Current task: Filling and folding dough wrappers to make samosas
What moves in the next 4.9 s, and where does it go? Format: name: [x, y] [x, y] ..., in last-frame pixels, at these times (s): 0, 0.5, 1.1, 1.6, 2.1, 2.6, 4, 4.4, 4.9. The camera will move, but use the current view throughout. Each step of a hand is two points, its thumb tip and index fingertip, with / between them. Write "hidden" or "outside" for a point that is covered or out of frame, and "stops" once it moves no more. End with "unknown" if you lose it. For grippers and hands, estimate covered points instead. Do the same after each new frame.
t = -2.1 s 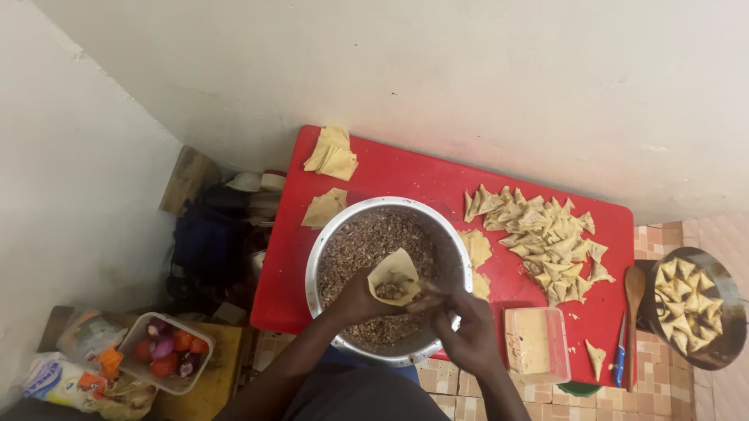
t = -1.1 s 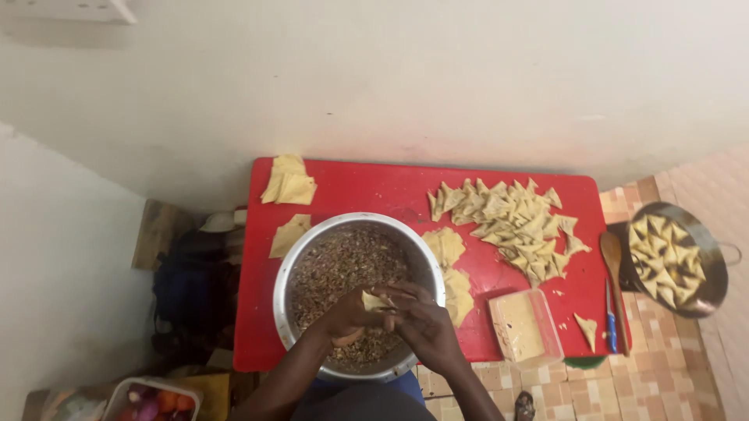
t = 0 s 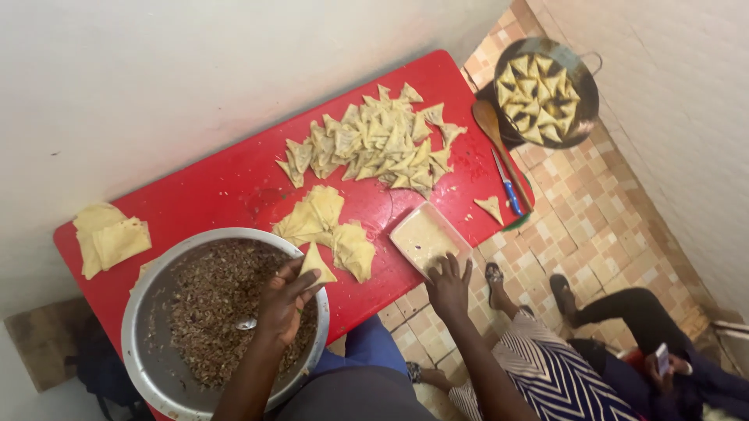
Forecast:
filled dough samosa: [315, 265] [290, 302] [212, 357] [233, 338] [322, 263] [376, 190] [386, 206] stops
samosa dough wrapper: hidden hidden hidden hidden hidden [359, 252] [307, 259] [275, 276] [226, 331]
left hand: [317, 271]/[312, 260] [305, 302]/[294, 284] [265, 328]/[256, 301] [243, 319]/[234, 292] [315, 262]/[309, 264] [379, 197]/[377, 198] [293, 299]/[290, 259] [240, 311]/[231, 296] [200, 367]/[183, 334]
right hand: [425, 281]/[430, 274] [372, 281]/[381, 278] [209, 397]/[193, 354] [250, 341]/[264, 291] [348, 280]/[361, 254] [458, 240]/[461, 229] [307, 262]/[309, 243] [250, 300]/[252, 271] [154, 358]/[147, 351]

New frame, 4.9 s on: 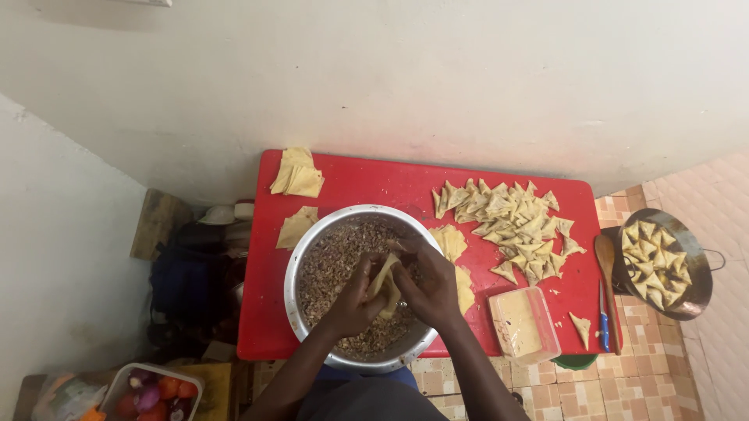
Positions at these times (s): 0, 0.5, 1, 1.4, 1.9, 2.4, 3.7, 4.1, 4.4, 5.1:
samosa dough wrapper: [385, 283] [356, 282] [328, 269] [335, 272] [365, 283] [374, 294] [373, 294] [424, 292] [429, 286] [452, 310]
metal spoon: [375, 297] [382, 299] [371, 300] [379, 327] [388, 278] hidden hidden hidden [386, 279] [386, 279]
left hand: [390, 291]/[396, 261] [372, 303]/[364, 270] [350, 305]/[345, 266] [346, 296]/[341, 254] [373, 306]/[369, 256] [389, 328]/[392, 296] [392, 307]/[404, 288] [429, 288]/[431, 281] [439, 284]/[437, 273] [464, 319]/[467, 296]
right hand: [390, 262]/[392, 253] [379, 282]/[387, 286] [381, 302]/[376, 296] [397, 323]/[392, 323] [404, 290]/[404, 290] [382, 275]/[388, 260] [391, 300]/[383, 285] [463, 294]/[467, 283] [513, 363]/[521, 350] [531, 325]/[549, 336]

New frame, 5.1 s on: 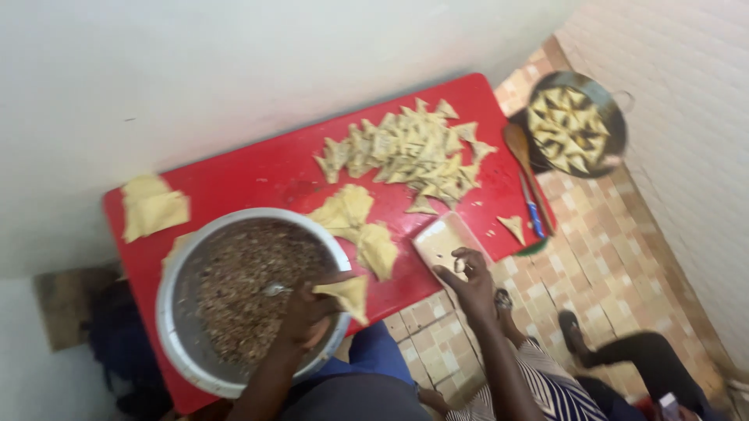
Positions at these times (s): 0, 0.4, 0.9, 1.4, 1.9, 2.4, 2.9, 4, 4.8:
samosa dough wrapper: [348, 295] [329, 295] [355, 279] [411, 190] [398, 190] stops
samosa dough wrapper: [377, 249] [377, 249] [377, 249] [377, 249] [373, 246] [318, 273] [232, 310] [152, 358] [199, 342]
left hand: [351, 306]/[355, 275] [333, 300]/[332, 277] [368, 290]/[358, 271] [423, 201]/[418, 192] [335, 256]/[337, 251] [320, 288]/[319, 250] [256, 301]/[256, 274] [193, 367]/[172, 318] [244, 348]/[221, 293]
right hand: [439, 268]/[459, 271] [306, 344]/[309, 303] [359, 294]/[371, 276] [392, 267]/[393, 255] [399, 234]/[397, 224] [343, 255]/[343, 240] [259, 298]/[265, 296] [287, 281]/[288, 281] [261, 326]/[250, 321]

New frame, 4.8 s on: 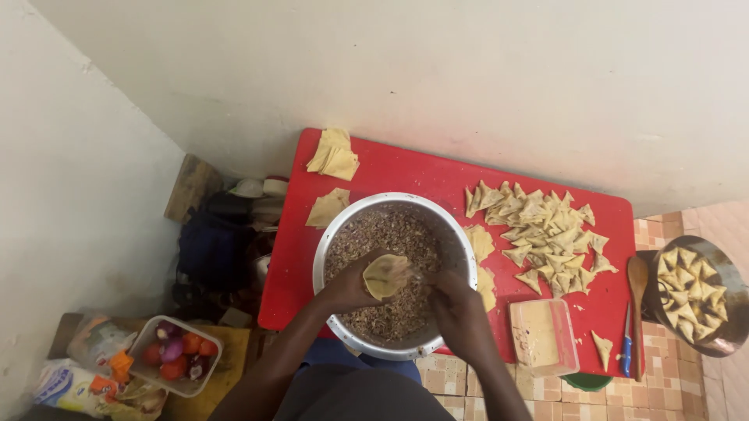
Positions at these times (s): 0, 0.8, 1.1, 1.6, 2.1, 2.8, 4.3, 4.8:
samosa dough wrapper: [386, 276] [402, 273] [410, 276] [430, 291] [497, 297] [532, 283] [582, 286] [622, 224]
left hand: [394, 303]/[393, 251] [416, 306]/[413, 282] [415, 303]/[419, 281] [434, 326]/[451, 299] [474, 294]/[475, 286] [516, 288]/[516, 277] [534, 256]/[527, 252] [607, 236]/[597, 232]
right hand: [431, 293]/[423, 284] [428, 311]/[422, 272] [425, 305]/[416, 257] [440, 301]/[430, 281] [512, 306]/[515, 299] [523, 364]/[531, 364] [566, 298]/[580, 289] [639, 322]/[652, 325]

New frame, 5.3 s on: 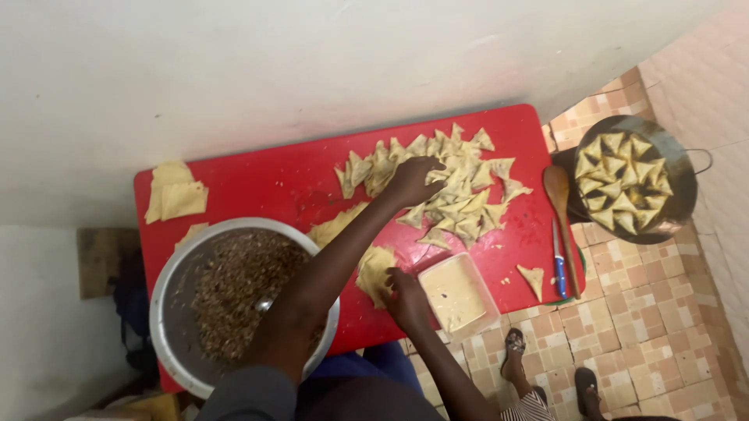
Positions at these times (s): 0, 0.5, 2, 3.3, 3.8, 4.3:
samosa dough wrapper: [376, 272] [373, 277] [221, 305] [227, 304] [219, 330] [209, 303]
metal spoon: [264, 305] [264, 305] [264, 305] [231, 299] hidden hidden
left hand: [443, 185]/[444, 168] [321, 280]/[328, 272] [220, 390]/[216, 308] [221, 346]/[201, 285] [224, 370]/[229, 324] [216, 346]/[217, 308]
right hand: [378, 290]/[385, 272] [391, 274]/[394, 260] [192, 263]/[191, 256] [223, 338]/[212, 319] [180, 323]/[193, 290] [215, 355]/[178, 317]

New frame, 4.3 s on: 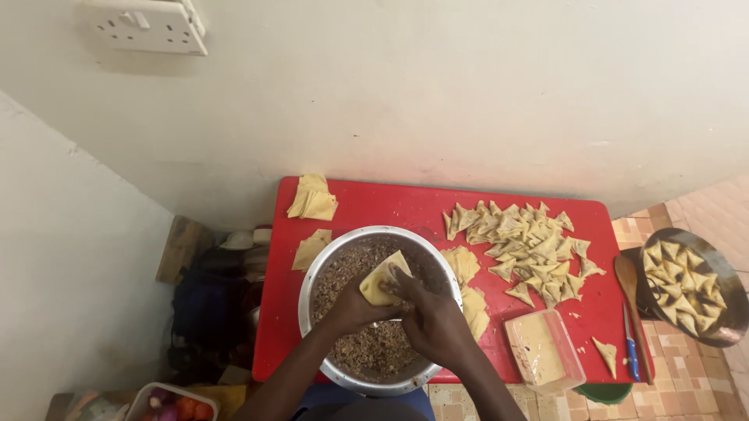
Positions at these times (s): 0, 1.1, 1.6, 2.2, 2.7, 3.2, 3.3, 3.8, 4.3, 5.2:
samosa dough wrapper: [384, 280] [449, 310] [449, 298] [491, 290] [487, 284] [513, 292] [530, 297] [527, 223] hidden hidden
samosa dough wrapper: hidden hidden [496, 312] [496, 312] [496, 312] [496, 312] [496, 312] [496, 312] [474, 302] [465, 287]
left hand: [402, 311]/[398, 283] [451, 296]/[464, 279] [448, 296]/[446, 286] [495, 298]/[499, 289] [481, 287]/[480, 267] [523, 303]/[520, 292] [537, 305]/[510, 290] [528, 247]/[533, 228] [478, 255]/[480, 244] [449, 309]/[447, 275]
right hand: [412, 314]/[392, 274] [451, 320]/[462, 303] [526, 395]/[535, 375] [559, 336]/[580, 346] [486, 300]/[500, 281] [517, 305]/[530, 294] [534, 310]/[548, 302] [535, 327]/[539, 317] [470, 327]/[471, 313] [465, 290]/[472, 272]

